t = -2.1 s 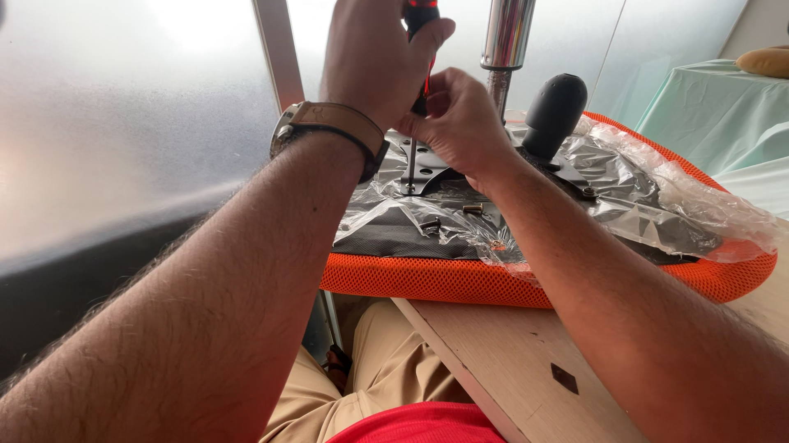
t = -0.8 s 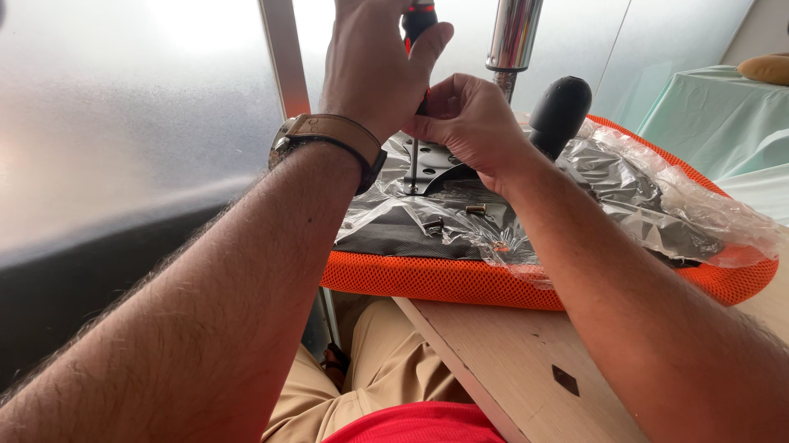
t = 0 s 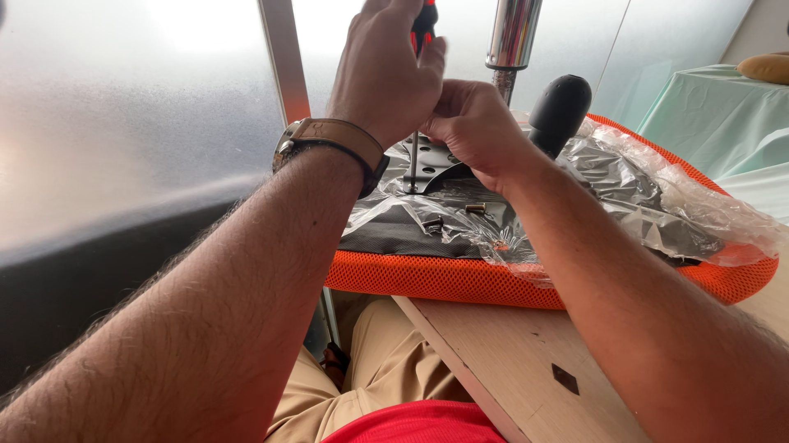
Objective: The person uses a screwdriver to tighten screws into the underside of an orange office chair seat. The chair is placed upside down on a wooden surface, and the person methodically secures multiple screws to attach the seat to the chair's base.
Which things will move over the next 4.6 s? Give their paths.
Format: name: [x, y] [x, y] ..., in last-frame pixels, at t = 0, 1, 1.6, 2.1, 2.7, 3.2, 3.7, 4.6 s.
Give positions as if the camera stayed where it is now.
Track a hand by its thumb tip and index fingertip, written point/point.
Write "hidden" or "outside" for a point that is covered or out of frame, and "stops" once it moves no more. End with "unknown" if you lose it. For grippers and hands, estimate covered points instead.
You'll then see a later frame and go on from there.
red and black screwdriver: [419, 89] [418, 92] [426, 100] [420, 97] [416, 90] [412, 90] [417, 93] [316, 183]
left hand: [442, 37]/[428, 19] [433, 46]/[423, 6] [449, 52]/[430, 19] [451, 45]/[428, 18] [434, 45]/[413, 20] [426, 38]/[414, 9] [427, 53]/[413, 18] [277, 136]/[255, 141]
right hand: [408, 123]/[408, 106] [412, 119]/[418, 100] [402, 128]/[416, 105] [404, 133]/[426, 110] [407, 120]/[402, 98] [404, 124]/[397, 105] [405, 124]/[415, 108] [428, 222]/[429, 213]

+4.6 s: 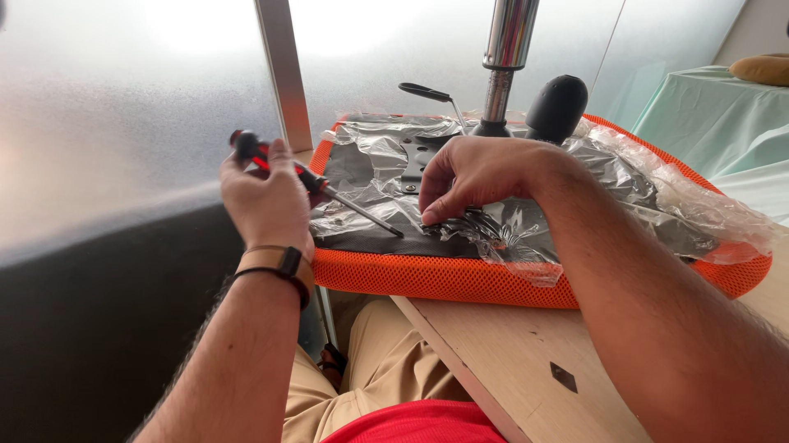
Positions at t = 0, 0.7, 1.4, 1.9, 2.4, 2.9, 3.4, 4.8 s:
red and black screwdriver: [313, 182] [215, 174] [179, 130] [197, 135] [205, 139] [239, 98] [279, 95] [315, 92]
small metal screw: [430, 226] [387, 191] [338, 199] [342, 202] [340, 198] [330, 194] [329, 192] [336, 208]
left hand: [274, 135]/[252, 139] [176, 146]/[115, 141] [146, 120]/[60, 85] [170, 123]/[84, 84] [177, 127]/[95, 85] [200, 50]/[160, 23] [263, 29]/[245, 25] [317, 17]/outside
right hand: [426, 222]/[428, 212] [391, 185]/[391, 183] [340, 198]/[331, 174] [343, 203]/[333, 185] [340, 201]/[329, 185] [328, 208]/[320, 178] [328, 206]/[321, 183] [331, 189]/[321, 171]

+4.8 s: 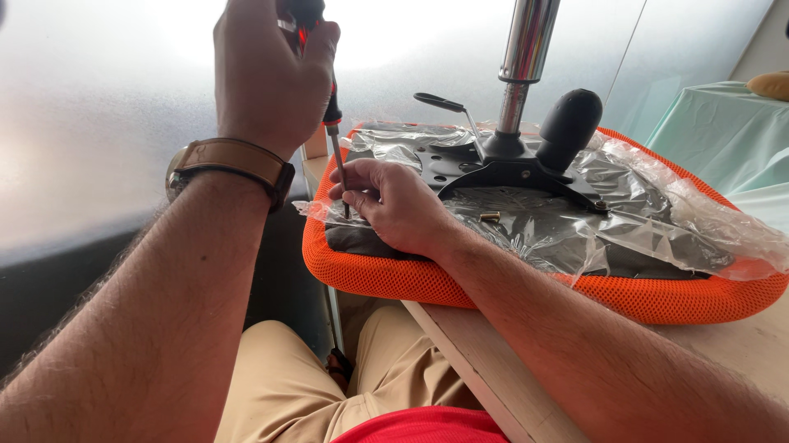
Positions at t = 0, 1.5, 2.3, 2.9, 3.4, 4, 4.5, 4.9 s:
left hand: [333, 25]/[301, 3] [312, 20]/outside [336, 28]/[299, 12] [322, 26]/[297, 5] [311, 24]/[300, 7] [310, 16]/[288, 13] [334, 11]/[309, 7] [321, 32]/[301, 19]
right hand: [342, 195]/[332, 176] [338, 199]/[338, 181] [335, 197]/[331, 185] [334, 211]/[347, 204] [327, 208]/[348, 205] [331, 213]/[350, 202] [338, 206]/[335, 197] [334, 212]/[344, 196]

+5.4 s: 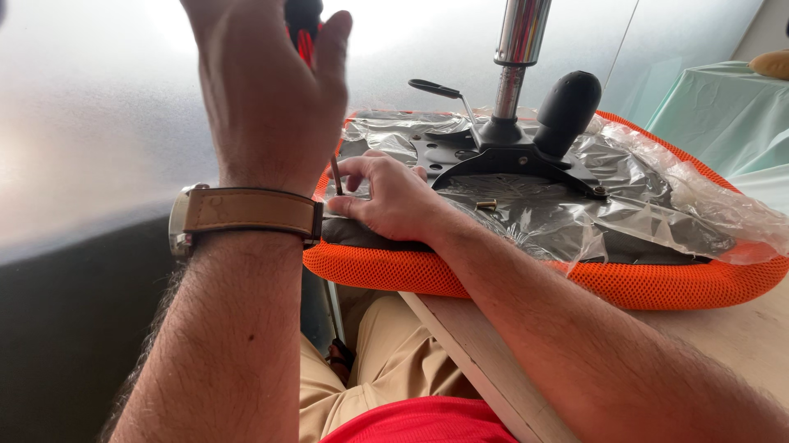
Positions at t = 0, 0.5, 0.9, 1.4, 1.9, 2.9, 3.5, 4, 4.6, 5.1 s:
left hand: [334, 21]/[304, 8] [303, 13]/outside [331, 27]/outside [314, 21]/outside [301, 15]/outside [307, 19]/outside [324, 27]/[284, 2] [315, 25]/outside [327, 22]/[290, 4] [317, 24]/[294, 9]

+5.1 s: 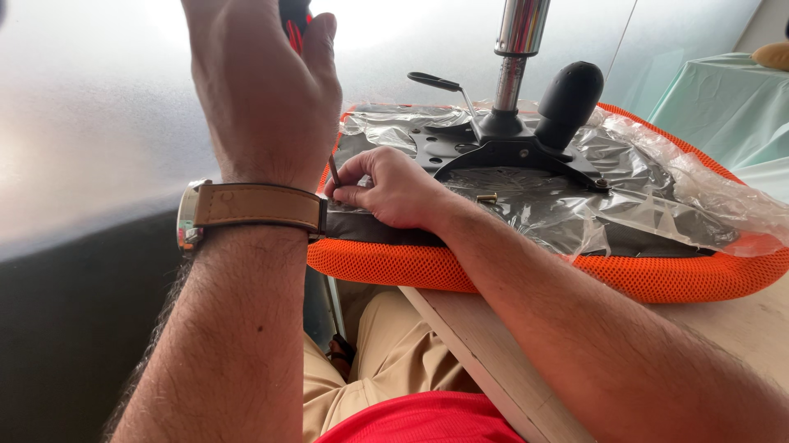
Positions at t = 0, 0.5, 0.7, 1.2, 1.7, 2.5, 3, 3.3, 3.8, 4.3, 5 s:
red and black screwdriver: [313, 86] [319, 84] [319, 80] [297, 84] [306, 89] [327, 86] [321, 85] [309, 89] [313, 88] stops
left hand: [311, 17]/[288, 0] [326, 14]/outside [313, 29]/outside [299, 18]/outside [314, 16]/outside [332, 51]/outside [319, 36]/outside [319, 29]/outside [309, 24]/outside [319, 22]/outside [335, 29]/outside
right hand: [329, 198]/[326, 191] [336, 203]/[338, 194] [338, 202]/[342, 186] [331, 202]/[335, 191] [325, 201]/[325, 193] [334, 201]/[348, 190] [336, 201]/[344, 190] [335, 203]/[339, 195] [335, 203]/[344, 196] [330, 205]/[346, 192] [333, 202]/[336, 194]

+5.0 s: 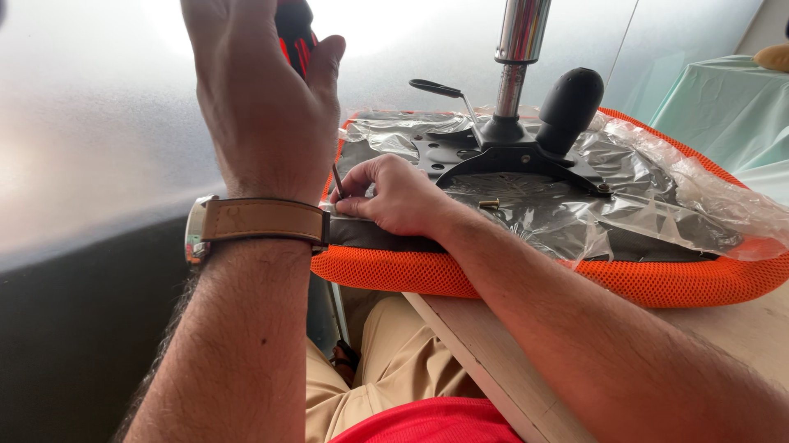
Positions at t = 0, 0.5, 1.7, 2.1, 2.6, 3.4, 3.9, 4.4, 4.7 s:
left hand: [334, 43]/outside [320, 32]/outside [354, 48]/[305, 2] [308, 51]/[296, 9] [353, 60]/[302, 13] [341, 27]/[307, 20] [315, 10]/[293, 17] [317, 19]/[283, 27] outside/[299, 17]
right hand: [333, 210]/[335, 202] [337, 209]/[335, 200] [334, 206]/[341, 195] [329, 209]/[337, 201] [330, 212]/[336, 203] [330, 206]/[333, 197] [333, 204]/[323, 185] [326, 208]/[334, 196] [324, 210]/[335, 200]

